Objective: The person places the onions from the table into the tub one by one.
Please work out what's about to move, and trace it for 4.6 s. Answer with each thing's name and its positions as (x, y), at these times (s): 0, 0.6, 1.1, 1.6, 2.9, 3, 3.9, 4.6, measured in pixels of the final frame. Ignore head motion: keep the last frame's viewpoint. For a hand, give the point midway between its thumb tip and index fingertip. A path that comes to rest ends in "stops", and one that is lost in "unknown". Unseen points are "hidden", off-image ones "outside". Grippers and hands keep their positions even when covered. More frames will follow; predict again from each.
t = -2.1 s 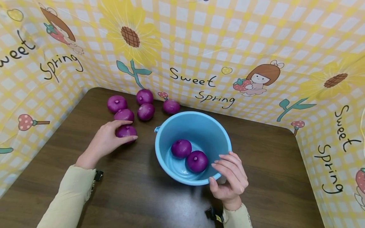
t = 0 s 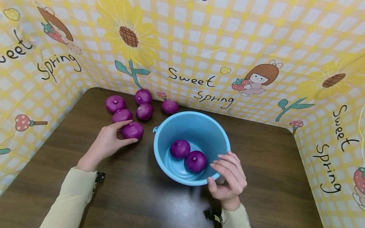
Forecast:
purple onion: (132, 131) (134, 127) (137, 125) (138, 123) (140, 118) (141, 118) (145, 119) (149, 122)
left hand: (130, 130) (131, 127) (133, 126) (134, 124) (135, 122) (135, 121) (141, 123) (143, 125)

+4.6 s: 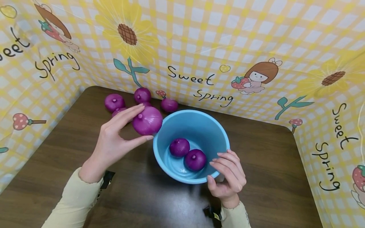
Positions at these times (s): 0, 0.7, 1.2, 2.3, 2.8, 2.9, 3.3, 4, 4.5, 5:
purple onion: (148, 121) (152, 124) (156, 125) (165, 132) (168, 134) (168, 135) (171, 138) (176, 145) (178, 148) (179, 152)
left hand: (142, 124) (147, 127) (150, 129) (159, 135) (162, 138) (163, 139) (165, 141) (171, 148) (174, 151) (175, 154)

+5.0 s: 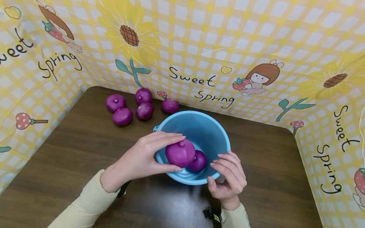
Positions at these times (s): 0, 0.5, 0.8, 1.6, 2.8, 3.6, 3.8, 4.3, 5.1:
purple onion: (180, 153) (177, 165) stops
left hand: (176, 155) (176, 156) (175, 155) (171, 148) (154, 133) (150, 130) (149, 129) (145, 125) (118, 107)

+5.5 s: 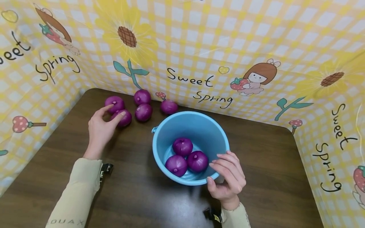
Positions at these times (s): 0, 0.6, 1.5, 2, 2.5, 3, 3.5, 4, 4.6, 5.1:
left hand: (113, 109) (115, 110) (117, 113) (117, 115) (118, 117) stops

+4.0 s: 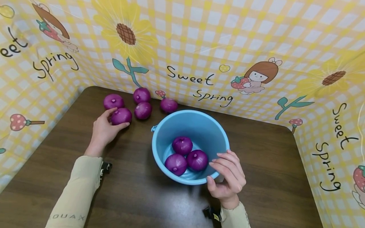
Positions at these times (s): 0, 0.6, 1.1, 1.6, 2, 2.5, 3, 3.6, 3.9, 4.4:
purple onion: (121, 117) (122, 117) (123, 117) (125, 117) (127, 117) (129, 117) (132, 117) (134, 113) (135, 112) (137, 111)
left hand: (118, 115) (119, 115) (120, 115) (122, 116) (124, 117) (127, 117) (128, 116) (130, 114) (131, 113) (133, 112)

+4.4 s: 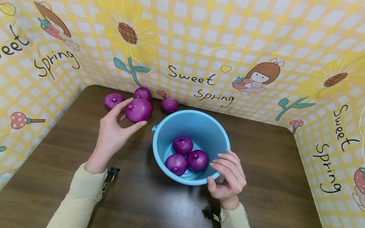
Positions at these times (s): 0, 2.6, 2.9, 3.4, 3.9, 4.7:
purple onion: (139, 110) (165, 123) (168, 125) (175, 129) (185, 128) (194, 126)
left hand: (134, 111) (160, 125) (163, 127) (171, 132) (179, 131) (188, 128)

